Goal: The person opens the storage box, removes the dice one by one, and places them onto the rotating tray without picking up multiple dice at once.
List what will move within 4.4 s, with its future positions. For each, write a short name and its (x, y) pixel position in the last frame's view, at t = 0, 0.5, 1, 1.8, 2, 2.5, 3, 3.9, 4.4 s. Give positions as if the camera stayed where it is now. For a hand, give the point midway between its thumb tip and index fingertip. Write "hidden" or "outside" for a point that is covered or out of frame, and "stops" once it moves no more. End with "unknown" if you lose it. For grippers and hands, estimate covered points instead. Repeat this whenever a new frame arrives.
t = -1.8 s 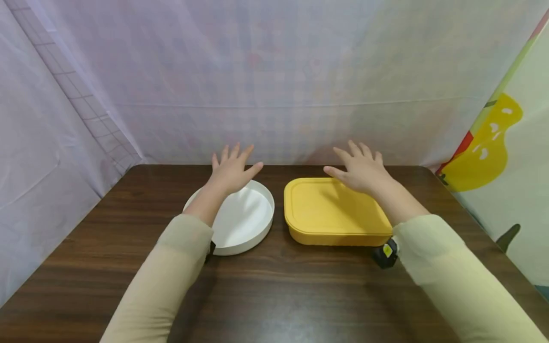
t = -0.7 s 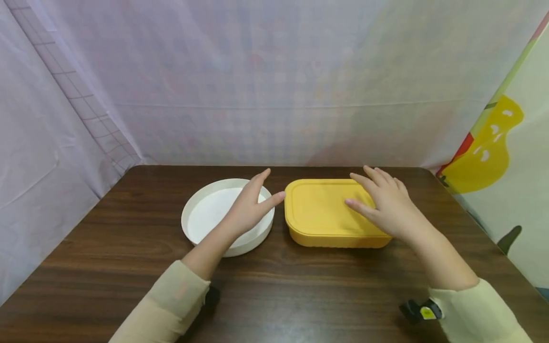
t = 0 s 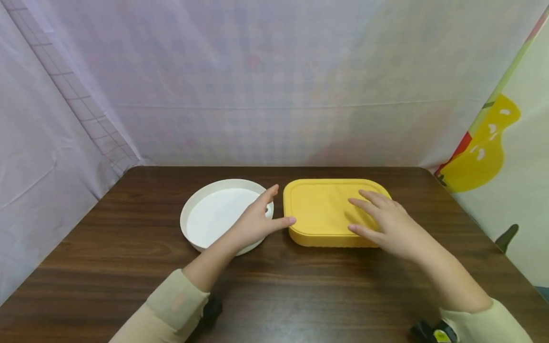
yellow plastic box lid: (340, 207) (340, 207) (342, 206) (342, 206) (341, 206) (342, 203) (344, 197) (345, 185) (349, 174)
left hand: (294, 199) (297, 209) (302, 211) (302, 214) unknown

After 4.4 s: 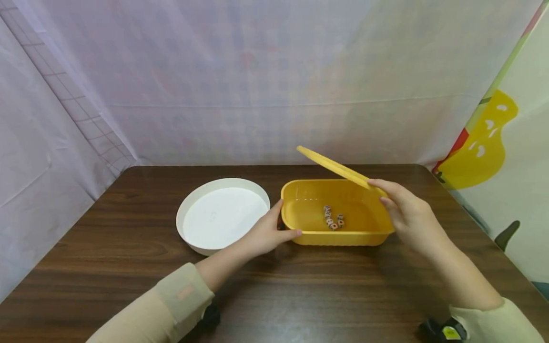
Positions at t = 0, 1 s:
yellow plastic box lid: (345, 171) (381, 158)
right hand: (380, 190) (419, 170)

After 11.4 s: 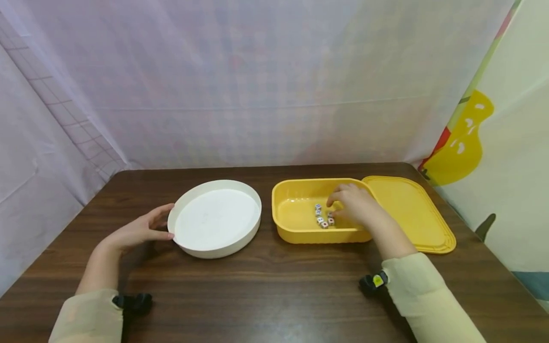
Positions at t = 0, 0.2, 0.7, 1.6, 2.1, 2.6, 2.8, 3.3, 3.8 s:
small white die: (330, 215) (330, 215) (331, 215) (329, 210) (326, 206) (316, 204) (310, 207) (292, 211) (277, 213)
right hand: (336, 210) (335, 211) (337, 214) (336, 211) (332, 207) (323, 205) (317, 206) (299, 211) (284, 213)

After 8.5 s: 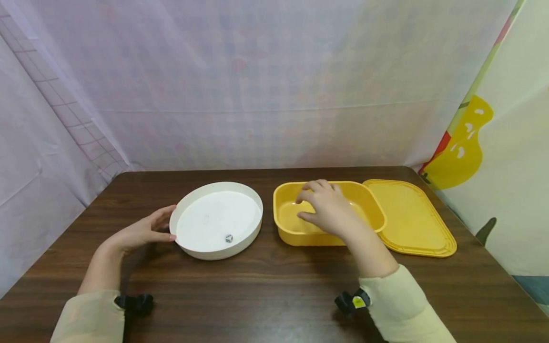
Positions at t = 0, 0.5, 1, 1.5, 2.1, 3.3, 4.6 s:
small white die: (319, 216) (319, 216) (319, 216) (319, 216) (319, 215) (318, 212) (297, 206)
right hand: (304, 209) (317, 206) (324, 208) (327, 211) (325, 214) (323, 213) (303, 207)

